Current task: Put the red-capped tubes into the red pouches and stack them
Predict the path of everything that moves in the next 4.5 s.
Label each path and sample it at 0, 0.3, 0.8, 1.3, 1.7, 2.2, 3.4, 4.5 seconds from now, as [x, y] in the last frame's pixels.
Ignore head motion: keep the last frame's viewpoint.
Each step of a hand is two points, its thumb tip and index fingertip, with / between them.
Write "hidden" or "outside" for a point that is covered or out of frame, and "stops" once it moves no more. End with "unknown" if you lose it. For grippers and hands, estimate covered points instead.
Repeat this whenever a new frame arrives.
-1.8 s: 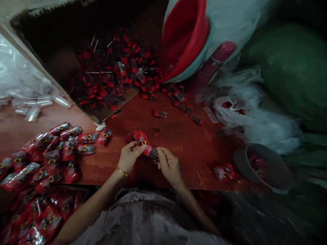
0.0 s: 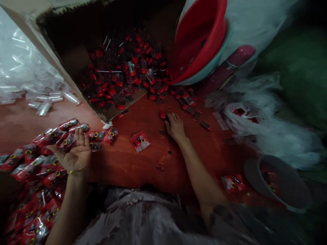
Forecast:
red-capped clear tube: [165, 116] [164, 135] [166, 139] [167, 143] [167, 143] [169, 141] [159, 153] [151, 150]
left hand: [56, 140]/[76, 133] [142, 145]/[141, 137] [141, 145]/[143, 140] [145, 146]/[143, 140] [146, 144]/[145, 145] [142, 137]/[140, 140] [151, 146]/[146, 141] [149, 143]/[148, 144]
right hand: [166, 121]/[167, 114] [168, 139]/[165, 131] [159, 148]/[159, 142] [152, 143]/[150, 143] [149, 145]/[146, 149] [172, 146]/[172, 136] [154, 155]/[157, 148] [148, 152]/[149, 144]

